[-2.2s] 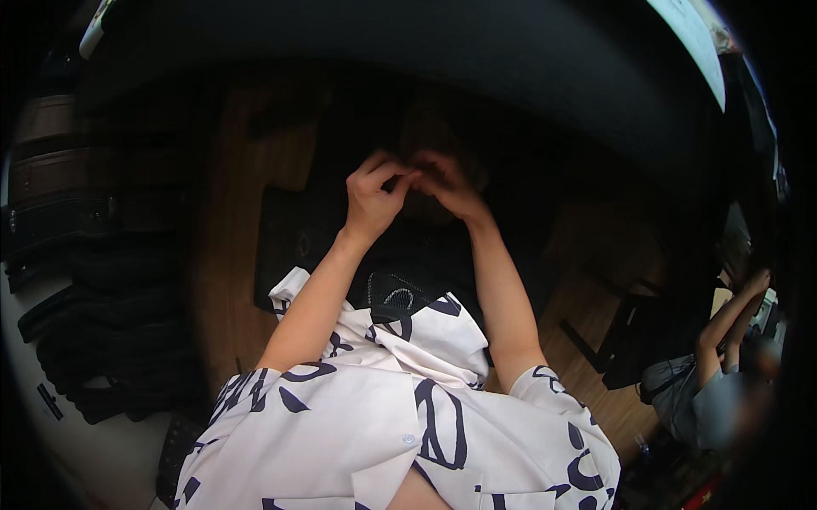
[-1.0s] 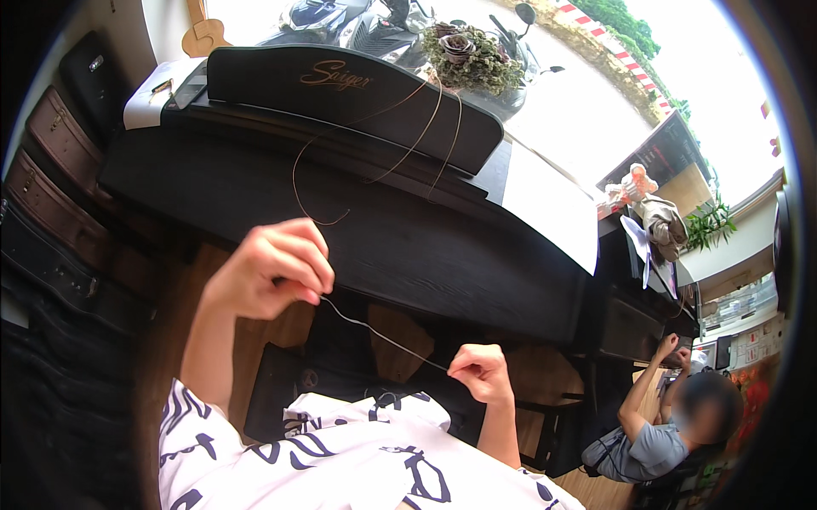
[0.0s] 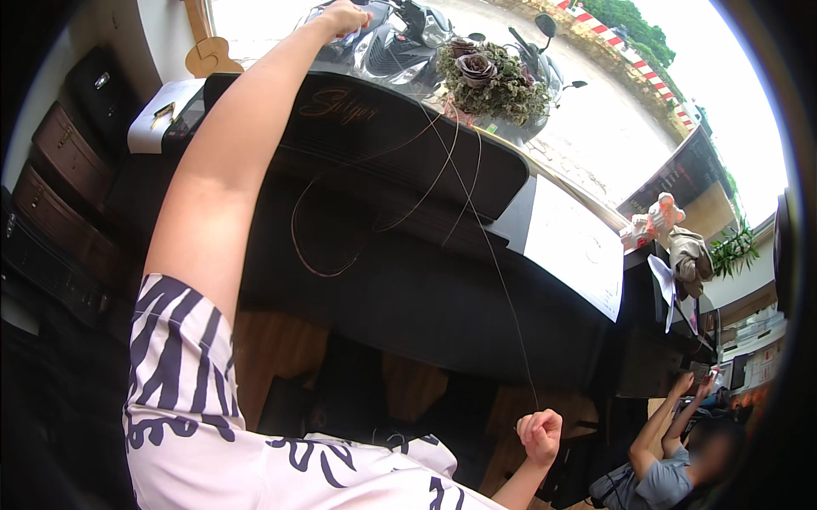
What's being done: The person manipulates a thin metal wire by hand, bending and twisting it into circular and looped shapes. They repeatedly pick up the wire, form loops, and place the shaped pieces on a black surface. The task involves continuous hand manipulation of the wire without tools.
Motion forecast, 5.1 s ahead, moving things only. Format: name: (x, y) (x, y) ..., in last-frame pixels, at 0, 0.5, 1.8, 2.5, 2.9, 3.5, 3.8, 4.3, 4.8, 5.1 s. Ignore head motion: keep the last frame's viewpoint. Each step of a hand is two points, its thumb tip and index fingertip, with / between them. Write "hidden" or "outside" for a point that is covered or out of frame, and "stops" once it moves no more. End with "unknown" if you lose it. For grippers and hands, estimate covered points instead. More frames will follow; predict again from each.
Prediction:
thin metal wire string: (488, 242) hidden (359, 210) (359, 219) hidden hidden hidden hidden hidden hidden
thin metal wire string: hidden hidden hidden hidden (582, 241) (566, 219) (560, 212) (502, 351) (473, 404) (472, 410)
left hand: (371, 18)/(364, 28) (333, 71)/(334, 78) (353, 214)/(357, 208) (353, 209)/(352, 205) (352, 216)/(351, 205) (461, 354)/(470, 337) (440, 342)/(448, 329) (480, 370)/(491, 352) (457, 392)/(466, 388) (458, 397)/(467, 393)
right hand: (537, 424)/(536, 431) (562, 203)/(546, 205) (369, 187)/(370, 187) (378, 231)/(379, 234) (550, 306)/(548, 306) (565, 233)/(567, 220) (555, 209)/(556, 207) (505, 361)/(501, 360) (476, 402)/(474, 396) (475, 402)/(471, 402)

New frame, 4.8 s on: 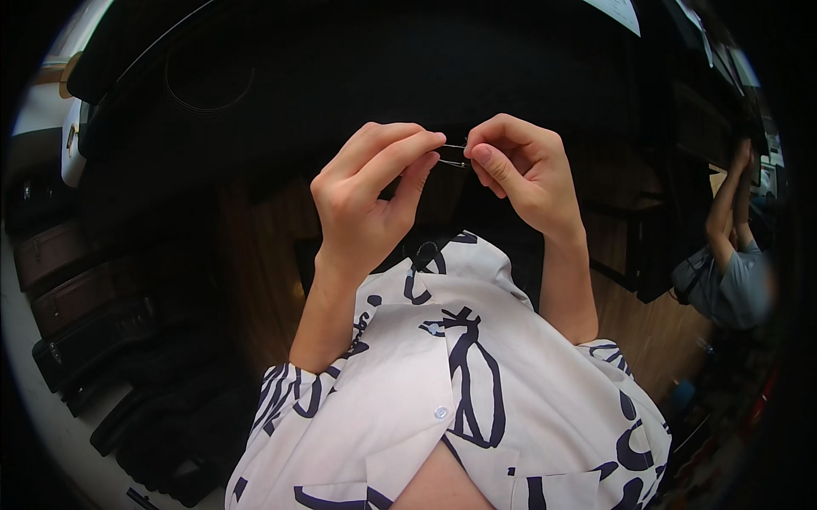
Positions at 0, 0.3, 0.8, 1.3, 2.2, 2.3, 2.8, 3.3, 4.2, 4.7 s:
thin metal wire string: (453, 154) (454, 164) (475, 198) (473, 162) (485, 168) (485, 171) (471, 181) (467, 190) (475, 186) (489, 203)
left hand: (433, 150)/(438, 138) (437, 156)/(442, 144) (462, 174)/(472, 171) (457, 160)/(459, 153) (463, 160)/(477, 149) (464, 158)/(478, 149) (449, 157)/(455, 151) (455, 165)/(460, 154) (428, 143)/(427, 147) (477, 180)/(473, 176)
right hand: (471, 158)/(467, 151) (469, 158)/(465, 161) (484, 180)/(477, 197) (479, 173)/(478, 161) (484, 166)/(475, 171) (486, 167)/(477, 179) (479, 173)/(471, 176) (468, 172)/(457, 187) (485, 160)/(484, 191) (487, 169)/(486, 184)

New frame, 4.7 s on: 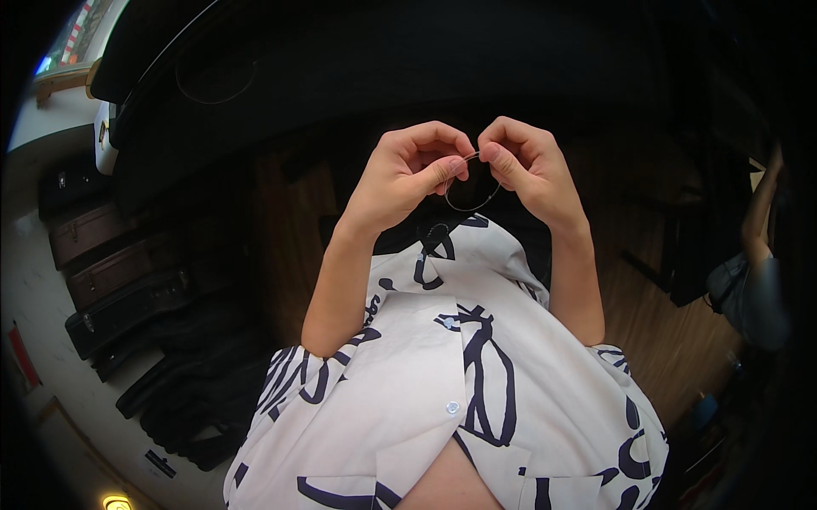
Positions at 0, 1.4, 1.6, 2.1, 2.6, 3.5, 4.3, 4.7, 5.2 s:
thin metal wire string: (471, 182) (448, 148) (443, 160) (450, 152) (442, 153) (446, 148) (445, 148) (445, 147) (446, 137)
left hand: (469, 160)/(467, 155) (397, 130)/(397, 116) (400, 135)/(407, 121) (412, 145)/(437, 135) (404, 128)/(417, 119) (391, 129)/(394, 118) (425, 154)/(428, 140) (415, 150)/(426, 143) (400, 137)/(411, 139)
right hand: (483, 148)/(484, 164) (474, 128)/(460, 130) (466, 139)/(455, 137) (469, 134)/(451, 115) (466, 134)/(450, 133) (472, 130)/(464, 139) (473, 131)/(465, 135) (477, 128)/(469, 135) (483, 123)/(475, 129)

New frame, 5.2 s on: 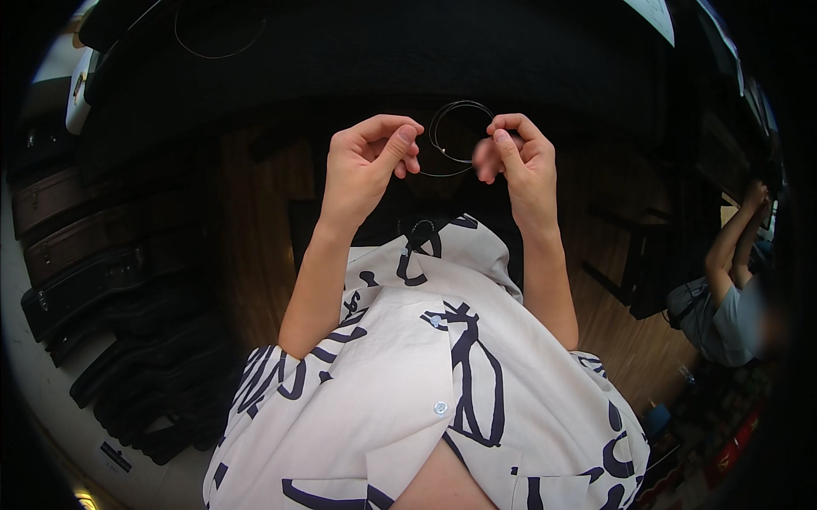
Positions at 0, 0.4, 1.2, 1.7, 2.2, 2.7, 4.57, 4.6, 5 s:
thin metal wire string: (460, 135) (460, 142) (489, 110) (452, 135) (421, 123) (358, 78) (347, 83) (346, 81) (328, 124)
left hand: (416, 127)/(423, 130) (417, 128)/(424, 136) (416, 144)/(413, 138) (397, 135)/(411, 126) (385, 146)/(387, 137) (331, 140)/(341, 136) (312, 141)/(320, 137) (308, 141)/(317, 138) (266, 145)/(280, 147)
right hand: (496, 128)/(487, 131) (496, 131)/(487, 132) (514, 131)/(504, 134) (488, 124)/(478, 126) (460, 111)/(450, 113) (366, 140)/(367, 146) (353, 144)/(360, 166) (350, 147)/(358, 168) (368, 133)/(378, 156)

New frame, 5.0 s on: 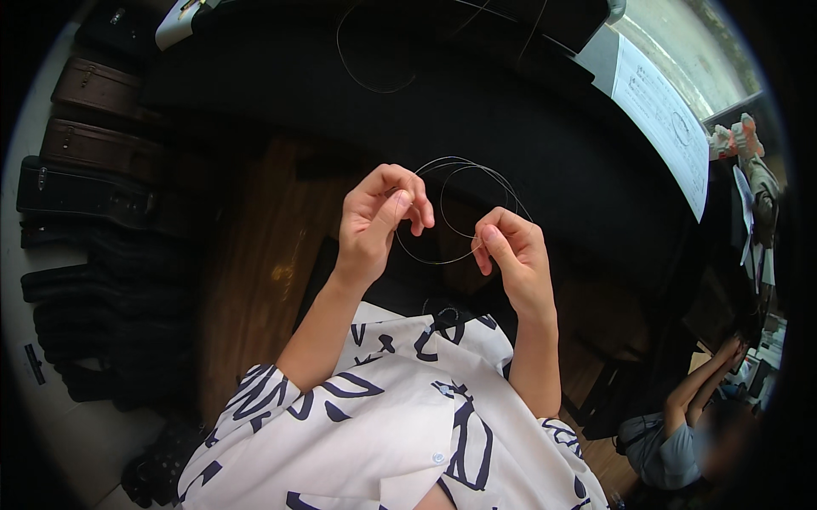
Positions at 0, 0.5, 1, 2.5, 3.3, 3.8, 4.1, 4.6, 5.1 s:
thin metal wire string: (460, 204) (409, 249) (331, 279) outside outside (337, 4) (327, 12) outside hidden
left hand: (404, 192)/(412, 200) (275, 205)/(286, 225) (129, 248)/(143, 261) (319, 33)/(318, 32) (328, 32)/(328, 28) (334, 27)/(331, 19) (313, 23)/(314, 18) (320, 26)/(317, 25) (297, 38)/(293, 29)
right hand: (483, 226)/(478, 246) (494, 260)/(490, 273) (506, 245)/(498, 225) outside outside outside outside (522, 23)/(521, 5) (621, 134)/(645, 116)

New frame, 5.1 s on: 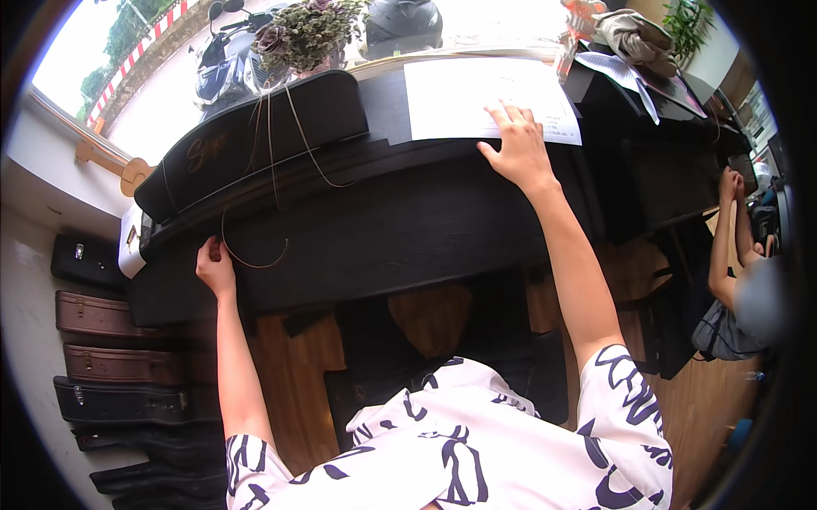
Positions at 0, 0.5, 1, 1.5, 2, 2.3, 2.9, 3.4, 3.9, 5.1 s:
coiled silver wire string: (511, 110) (483, 127) (403, 220) (396, 216) (392, 231) (395, 238) (401, 242) (387, 237) (387, 232) (400, 220)
left hand: (220, 243)/(213, 237) (240, 232)/(234, 219) (383, 210)/(397, 204) (381, 210)/(389, 197) (381, 217)/(383, 204) (385, 218)/(384, 211) (394, 222)/(392, 216) (374, 215)/(376, 218) (379, 217)/(377, 209) (380, 202)/(378, 198)
right hand: (485, 144)/(491, 108) (478, 135)/(468, 126) (412, 207)/(411, 205) (409, 190)/(404, 183) (404, 202)/(392, 201) (398, 207)/(392, 210) (404, 210)/(400, 217) (402, 212)/(394, 215) (406, 209)/(389, 204) (412, 193)/(403, 195)

